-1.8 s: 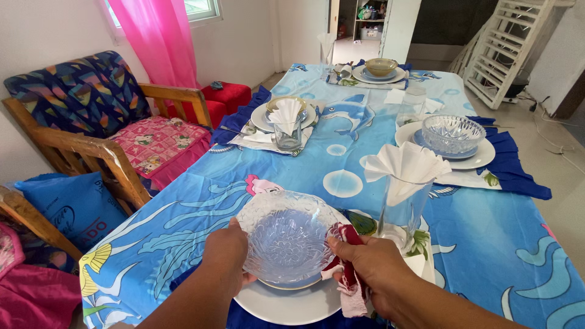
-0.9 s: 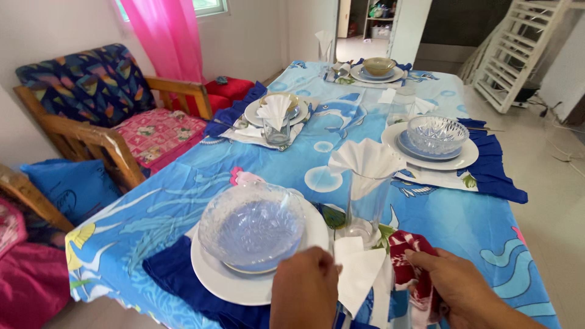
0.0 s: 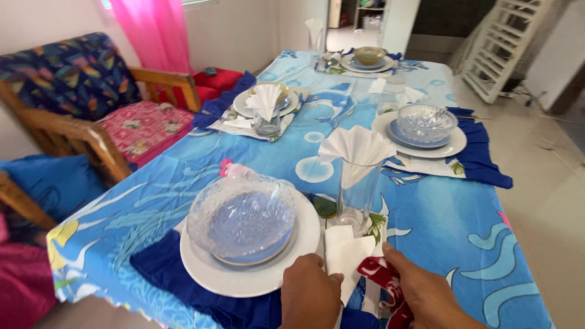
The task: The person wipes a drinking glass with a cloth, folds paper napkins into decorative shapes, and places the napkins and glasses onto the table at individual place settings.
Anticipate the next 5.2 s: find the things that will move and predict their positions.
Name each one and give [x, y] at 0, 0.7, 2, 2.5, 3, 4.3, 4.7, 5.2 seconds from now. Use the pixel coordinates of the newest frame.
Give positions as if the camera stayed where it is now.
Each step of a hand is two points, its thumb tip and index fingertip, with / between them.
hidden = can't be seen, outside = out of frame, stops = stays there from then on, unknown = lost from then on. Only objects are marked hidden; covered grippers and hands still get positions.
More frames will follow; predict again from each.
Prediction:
red and white cloth: [388, 285] [362, 310] [410, 189] [404, 212] [393, 240] [381, 217] [376, 216] [382, 218]
tall clear drinking glass: [356, 196] [356, 196] [356, 196] [356, 196] [372, 193] [376, 175] [367, 173] [372, 173]
white fan-folded paper napkin: [356, 151] [356, 151] [362, 152] [364, 151] [369, 153] [358, 137] [347, 129] [269, 143]
left hand: [340, 277]/[319, 266] [332, 278]/[326, 272] [342, 157]/[334, 128] [358, 160]/[318, 113] [384, 190]/[351, 138] [359, 139]/[346, 128] [347, 129]/[340, 116] [265, 131]/[266, 129]
right hand: [389, 252]/[382, 273] [353, 281]/[349, 288] [384, 165]/[382, 157] [381, 202]/[380, 178] [390, 207]/[375, 224] [406, 178]/[378, 197] [401, 179]/[362, 197] [406, 181]/[375, 200]

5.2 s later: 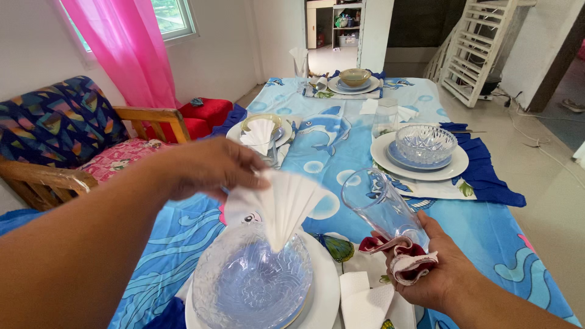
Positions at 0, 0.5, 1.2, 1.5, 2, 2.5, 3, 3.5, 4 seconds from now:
red and white cloth: [402, 256] [402, 264] [385, 258] [390, 256] [418, 232] [373, 202] [387, 147] [415, 185] [395, 237]
tall clear drinking glass: [384, 208] [380, 215] [364, 210] [369, 210] [364, 216] [363, 211] [396, 206] [392, 186] [376, 219]
white fan-folded paper napkin: [279, 203] [263, 260] [265, 255] [263, 253] [257, 251] [248, 247] stops
left hand: [269, 182]/[267, 176] [250, 246]/[263, 227] [225, 269]/[244, 261] [229, 270]/[235, 249] [369, 172]/[376, 213] [341, 170]/[377, 193] [381, 152]/[430, 186] [412, 192]/[376, 162] [374, 254]/[354, 206]
right hand: [420, 212]/[391, 236] [420, 216]/[395, 239] [404, 211]/[384, 238] [408, 207]/[388, 236] [392, 164]/[378, 213] [376, 163]/[359, 167] [434, 136]/[395, 149] [394, 162]/[389, 160] [358, 237]/[374, 201]

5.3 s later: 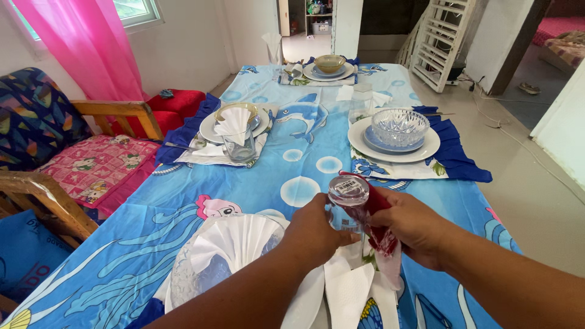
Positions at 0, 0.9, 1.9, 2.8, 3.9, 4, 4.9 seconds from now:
red and white cloth: [381, 228] [332, 199] [359, 261] [402, 194] [411, 208] [407, 207] [358, 151]
tall clear drinking glass: [349, 212] [341, 229] [349, 216] [357, 193] [352, 211] [351, 211] [355, 217]
left hand: [359, 242]/[333, 205] [364, 225]/[349, 195] [373, 224]/[348, 193] [332, 127]/[335, 151] [375, 215]/[343, 191] [375, 219]/[342, 190] [361, 193]/[331, 154]
right hand: [368, 220]/[354, 195] [349, 214]/[331, 188] [375, 219]/[355, 233] [384, 195]/[344, 210] [431, 198]/[426, 195] [425, 199]/[421, 194] [365, 154]/[353, 150]

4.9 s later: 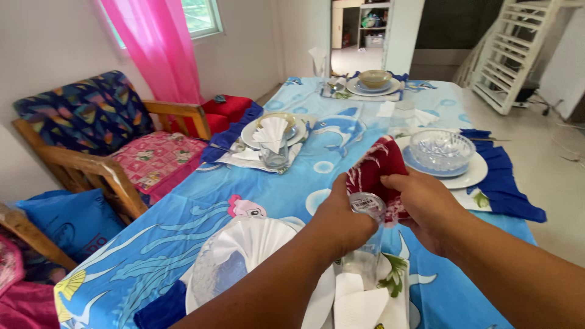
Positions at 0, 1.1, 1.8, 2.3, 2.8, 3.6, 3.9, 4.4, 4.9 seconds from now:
red and white cloth: [378, 174] [328, 275] [329, 297] [327, 305] [327, 308] [316, 306] [313, 304] [319, 285] [317, 277]
tall clear drinking glass: [362, 239] [313, 224] stops
white fan-folded paper napkin: [253, 240] [254, 248] [257, 251] [255, 249] [258, 249] [260, 244] [262, 239] [259, 208] [257, 200]
left hand: [375, 216]/[351, 174] [234, 244]/[249, 226] [251, 240]/[259, 234] [258, 223]/[268, 209] [253, 230]/[255, 223] [252, 241]/[254, 221] [287, 262]/[282, 273] [273, 227]/[272, 230] [276, 222]/[278, 222]
right hand: [386, 178]/[375, 172] [314, 253]/[313, 251] [289, 259]/[304, 249] [279, 263]/[302, 254] [278, 265]/[308, 255] [272, 264]/[302, 259] [271, 263]/[292, 253] [292, 239]/[303, 241] [293, 227]/[302, 217]

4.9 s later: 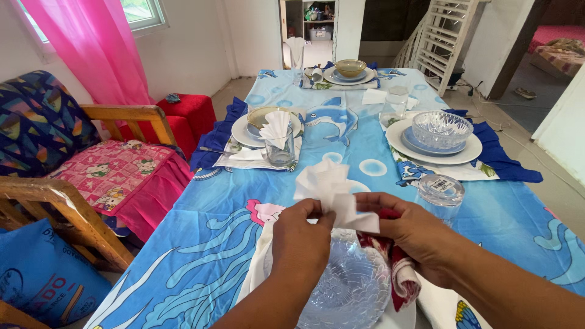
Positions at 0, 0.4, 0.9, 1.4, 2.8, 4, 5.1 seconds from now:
red and white cloth: [395, 265] [386, 261] [384, 258] [391, 244] [390, 243] [366, 242] [383, 238]
white fan-folded paper napkin: [331, 194] [343, 181] [339, 185] [332, 209] [334, 209] [322, 165] [340, 171]
left hand: [332, 216]/[327, 216] [345, 214]/[340, 207] [343, 220]/[341, 207] [295, 163]/[299, 183] [325, 198]/[330, 175] [327, 180]/[326, 184] [346, 194]/[336, 181]
right hand: [357, 217]/[353, 206] [357, 209]/[355, 209] [353, 209]/[351, 209] [357, 214]/[361, 208] [360, 208]/[363, 204] [352, 184]/[350, 186] [357, 181]/[358, 196]

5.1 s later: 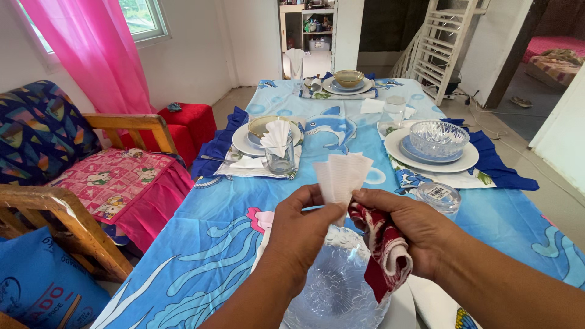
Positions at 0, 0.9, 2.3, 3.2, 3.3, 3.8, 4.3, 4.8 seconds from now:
red and white cloth: [384, 249] [384, 243] [392, 239] [388, 237] [388, 237] [384, 240] [385, 240] [396, 233]
white fan-folded paper napkin: [341, 181] [326, 210] [298, 201] [300, 200] [299, 200] [311, 206] [307, 205] [316, 194]
left hand: [347, 203]/[337, 190] [316, 213]/[320, 201] [293, 198]/[305, 196] [291, 188]/[298, 189] [294, 190]/[302, 192] [294, 201]/[304, 199] [296, 199]/[304, 186] [297, 185]/[314, 186]
right hand: [358, 191]/[359, 206] [340, 208]/[338, 211] [351, 194]/[337, 189] [344, 194]/[335, 188] [341, 196]/[333, 187] [343, 200]/[336, 195] [340, 199]/[326, 191] [354, 180]/[344, 175]

